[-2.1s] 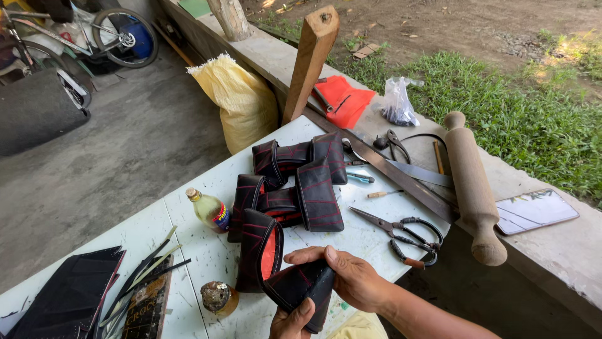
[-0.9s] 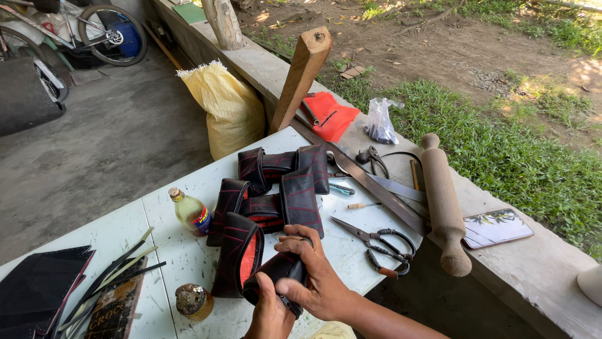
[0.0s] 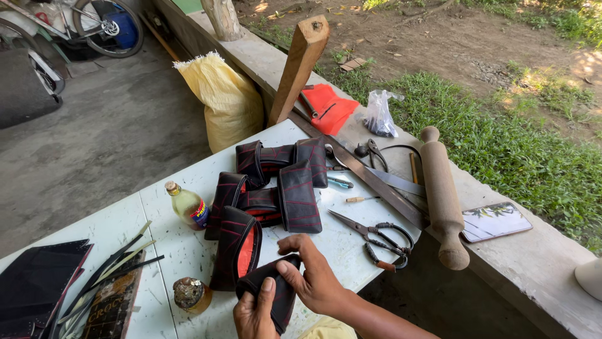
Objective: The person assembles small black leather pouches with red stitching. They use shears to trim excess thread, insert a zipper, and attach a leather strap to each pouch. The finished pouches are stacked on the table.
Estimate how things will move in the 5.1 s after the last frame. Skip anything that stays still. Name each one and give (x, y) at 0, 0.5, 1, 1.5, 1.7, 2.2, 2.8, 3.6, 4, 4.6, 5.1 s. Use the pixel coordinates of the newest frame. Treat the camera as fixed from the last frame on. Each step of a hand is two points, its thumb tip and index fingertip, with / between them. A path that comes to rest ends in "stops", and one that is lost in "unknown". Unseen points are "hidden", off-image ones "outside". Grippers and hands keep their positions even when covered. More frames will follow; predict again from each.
black leather pouch with red stitching: (271, 290) (273, 305) (261, 324) (264, 321) (264, 317) (264, 319) (273, 310) (286, 303) (272, 294) stops
left hand: (269, 280)/(274, 270) (293, 292)/(301, 276) (273, 303)/(290, 289) (261, 316)/(281, 301) (258, 315)/(279, 302) (247, 310)/(270, 301) (261, 306)/(284, 294) outside/(287, 285) (281, 337)/(280, 293) (269, 315)/(269, 283) (267, 307)/(276, 283)
right hand: (281, 266)/(282, 247) (331, 280)/(315, 252) (307, 257)/(277, 268) (301, 258)/(278, 263) (298, 258)/(280, 257) (291, 264)/(275, 266) (290, 258)/(280, 246) (301, 257)/(277, 242) (297, 255)/(275, 245) (292, 263)/(266, 255) (295, 274)/(268, 256)

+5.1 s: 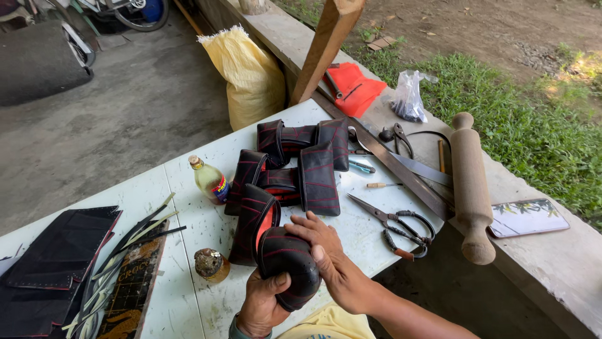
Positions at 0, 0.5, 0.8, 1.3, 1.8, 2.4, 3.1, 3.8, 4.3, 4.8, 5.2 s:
black leather pouch with red stitching: (289, 266) (297, 260) (298, 265) (294, 243) (294, 243) (300, 265) (306, 260) (298, 266) (332, 271) (304, 200) (313, 220)
black leather pouch with red stitching: (253, 222) (253, 222) (253, 222) (253, 222) (253, 222) (253, 222) (253, 222) (253, 222) (253, 222) (261, 224) (281, 226)
left hand: (286, 275)/(295, 254) (298, 262)/(304, 246) (302, 255)/(311, 243) (282, 235)/(317, 219) (288, 272)/(299, 243) (293, 285)/(314, 266) (301, 275)/(308, 256) (291, 273)/(308, 262) (343, 286)/(335, 261) (254, 204)/(231, 199) (281, 216)/(248, 195)
right hand: (318, 246)/(290, 227) (327, 241)/(288, 229) (325, 230)/(301, 231) (306, 241)/(317, 202) (325, 270)/(304, 218) (330, 275)/(317, 194) (328, 225)/(314, 200) (311, 241)/(309, 203) (336, 246)/(333, 217) (329, 202)/(340, 193) (325, 224)/(326, 199)

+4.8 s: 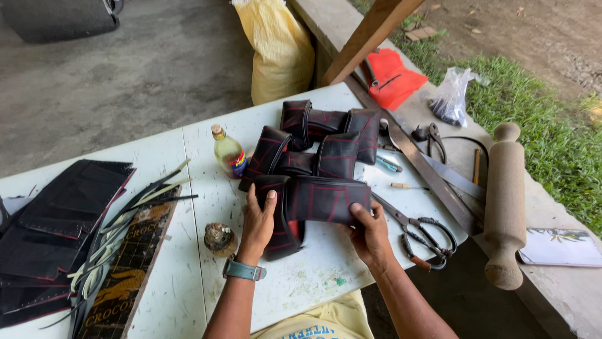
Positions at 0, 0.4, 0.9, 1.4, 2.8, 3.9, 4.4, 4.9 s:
black leather pouch with red stitching: (327, 201) (335, 224) (322, 222) (322, 233) (317, 248) stops
black leather pouch with red stitching: (277, 217) (298, 223) (284, 199) (288, 222) stops
black and gold crocodile-print board: (132, 263) (132, 263) (132, 263) (132, 263) (159, 253) (162, 264) stops
bunch of black and pale green strips: (119, 227) (119, 227) (119, 227) (119, 227) (119, 227) (119, 227) (140, 230) (147, 225)
left hand: (276, 196)/(250, 186) (303, 214)/(271, 186) (306, 226)/(296, 206) (285, 259)/(276, 242) (177, 302)/(151, 288) (64, 310)/(70, 318) (137, 280)/(108, 264) (131, 274)/(119, 269)
right hand: (354, 208)/(365, 198) (347, 230)/(350, 202) (345, 206)/(358, 211) (326, 207)/(324, 207) (259, 296)/(277, 298) (269, 293)/(286, 297) (273, 301)/(290, 305) (280, 298)/(298, 303)

